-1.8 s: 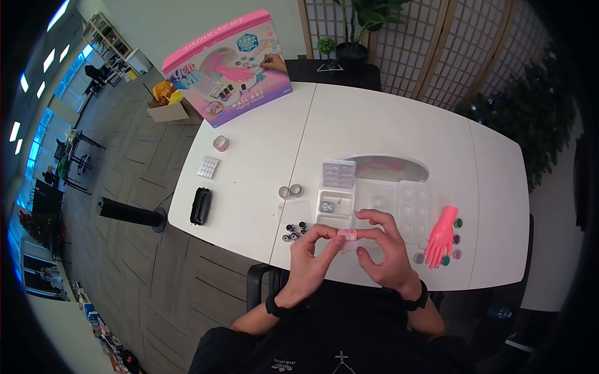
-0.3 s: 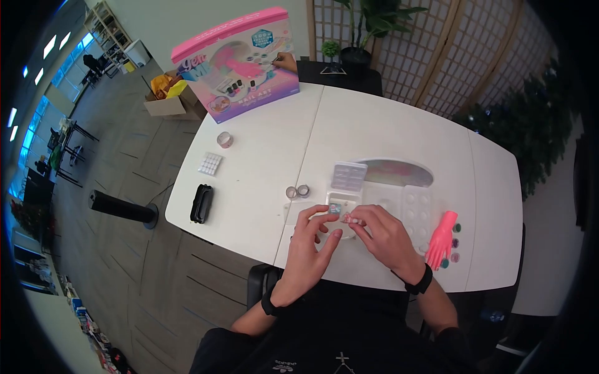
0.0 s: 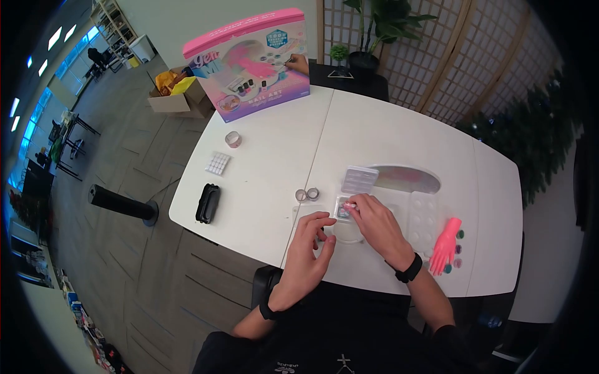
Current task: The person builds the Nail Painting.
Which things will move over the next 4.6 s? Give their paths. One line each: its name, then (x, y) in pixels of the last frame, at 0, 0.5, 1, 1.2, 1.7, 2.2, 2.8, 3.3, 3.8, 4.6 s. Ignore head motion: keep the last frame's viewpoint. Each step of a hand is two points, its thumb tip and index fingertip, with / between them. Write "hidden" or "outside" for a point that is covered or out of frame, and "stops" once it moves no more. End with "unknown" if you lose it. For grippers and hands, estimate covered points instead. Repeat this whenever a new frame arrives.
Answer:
white nail sticker strip: (300, 195) (300, 195) (300, 195) (300, 195) (300, 195) (300, 195) (301, 194) (296, 197) (344, 234) (381, 255)
left hand: (332, 239)/(334, 223) (331, 241)/(335, 226) (329, 242)/(336, 228) (328, 242)/(335, 228) (326, 240)/(330, 226) (288, 208)/(295, 205) (301, 205)/(303, 198) (294, 201)/(293, 198) (338, 250)/(341, 240) (369, 269)/(382, 261)
right hand: (350, 209)/(354, 205) (345, 210)/(347, 205) (347, 213)/(347, 205) (347, 213)/(346, 204) (348, 213)/(345, 204) (352, 213)/(346, 205) (349, 210)/(350, 205) (378, 230)/(377, 224) (379, 257)/(370, 251) (394, 258)/(390, 256)

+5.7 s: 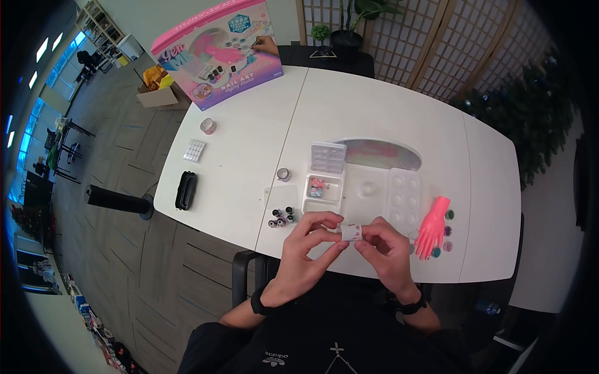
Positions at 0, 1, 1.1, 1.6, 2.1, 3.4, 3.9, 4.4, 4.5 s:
white nail sticker strip: (351, 232) (351, 235) (352, 235) (352, 238) (350, 237) (351, 231) (350, 233) (343, 225) (339, 220)
left hand: (344, 247)/(345, 238) (346, 248)/(349, 241) (345, 248)/(347, 240) (348, 249)/(345, 239) (344, 247)/(344, 239) (343, 243)/(344, 234) (341, 243)/(342, 238) (336, 232)/(337, 233) (334, 227)/(334, 230)
right hand: (354, 244)/(353, 235) (355, 244)/(359, 239) (355, 244)/(358, 236) (357, 243)/(357, 243) (352, 245)/(355, 241) (355, 239)/(352, 235) (351, 240)/(357, 241) (343, 239)/(346, 228) (342, 233)/(341, 222)

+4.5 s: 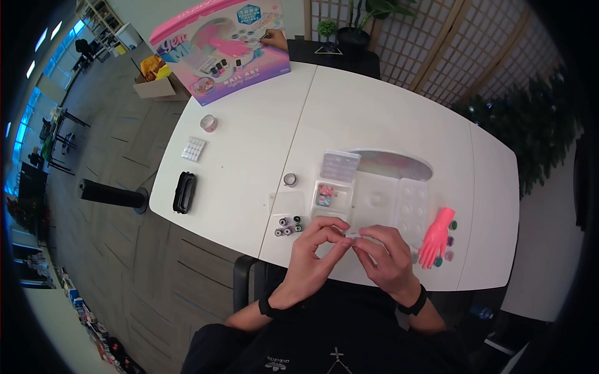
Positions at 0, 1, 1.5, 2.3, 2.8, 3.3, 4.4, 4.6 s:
white nail sticker strip: (353, 236) (337, 202) (335, 201) (335, 200) (339, 203) stops
purple nail sticker strip: (290, 180) (290, 180) (290, 180) (290, 180) (290, 182) (308, 201) (356, 253) (358, 254)
left hand: (347, 243)/(347, 245) (345, 272)/(352, 257) (345, 273)/(350, 258) (267, 207)/(277, 198) (285, 190)/(287, 185) (300, 216)/(302, 209) (350, 269)/(355, 255) (351, 268)/(354, 259)
right hand: (354, 247)/(356, 239) (342, 206)/(345, 200) (342, 203)/(342, 198) (345, 204)/(344, 196) (355, 213)/(355, 206) (359, 236)/(352, 228) (357, 259)/(357, 267) (357, 262)/(357, 264)

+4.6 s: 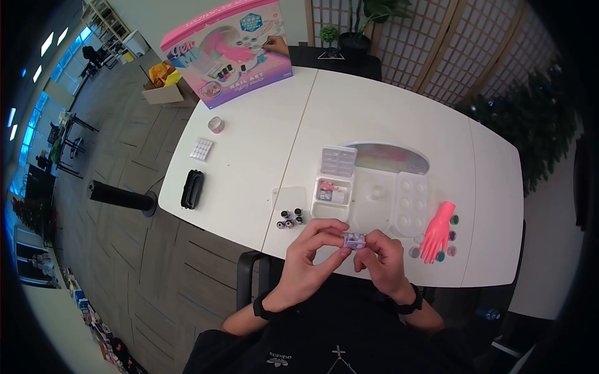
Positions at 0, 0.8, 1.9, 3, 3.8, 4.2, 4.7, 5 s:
purple nail sticker strip: (355, 241) (354, 244) (353, 236) (354, 236) (355, 237) (351, 229) (347, 225) (345, 224)
left hand: (348, 254)/(351, 244) (350, 256)/(348, 246) (349, 251)/(348, 244) (349, 250)/(351, 244) (351, 248)/(352, 243) (347, 232)/(349, 237) (348, 240)/(349, 230) (343, 235)/(345, 229)
right hand: (354, 249)/(355, 252) (360, 242)/(358, 252) (362, 240)/(353, 237) (360, 243)/(355, 236) (357, 244)/(358, 247) (351, 246)/(355, 237) (352, 234)/(351, 221) (350, 234)/(350, 220)

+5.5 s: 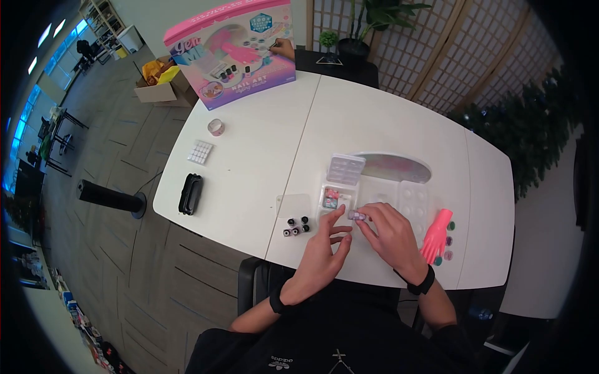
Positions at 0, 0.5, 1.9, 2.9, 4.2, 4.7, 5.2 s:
purple nail sticker strip: (357, 216) (346, 198) (343, 196) hidden hidden hidden hidden
clear plastic lid: (297, 206) (297, 206) (295, 205) (338, 199) stops
left hand: (349, 236)/(345, 215) (353, 256)/(358, 244) (280, 216)/(282, 189) (317, 210)/(324, 182) (316, 212)/(325, 197) (301, 217)/(306, 206) (289, 218)/(289, 212)
right hand: (361, 223)/(364, 212) (350, 202)/(353, 196) (348, 202)/(352, 202) (355, 207)/(360, 186) (354, 215)/(359, 190) (352, 215)/(358, 188) (350, 225)/(354, 203)

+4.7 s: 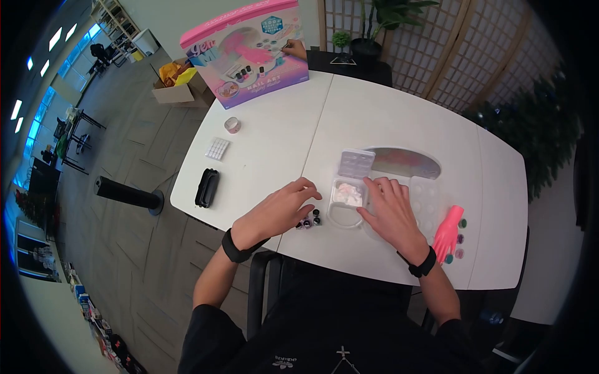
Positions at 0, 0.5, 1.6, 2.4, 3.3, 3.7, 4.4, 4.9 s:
pale nail polish bottle: hidden (301, 208) (340, 211) (338, 213) hidden hidden hidden hidden
dark pink nail polish bottle: (299, 225) (299, 225) hidden (298, 221) (354, 240) (356, 231) (364, 246) (362, 246)
light pink nail polish bottle: (307, 223) (307, 223) hidden (304, 222) (360, 239) (371, 238) stops
left hand: (311, 209)/(317, 199) (301, 210)/(301, 205) (340, 214)/(335, 205) (304, 225)/(303, 218) (361, 236)/(353, 231) (356, 227)/(345, 223) (370, 236)/(346, 246) (370, 236)/(346, 247)
right hand: (361, 208)/(367, 182) (359, 217)/(363, 196) (374, 231)/(375, 216) (365, 245)/(363, 233) (351, 256)/(367, 247) (365, 253)/(374, 234) (365, 255)/(370, 241) (371, 254)/(370, 240)

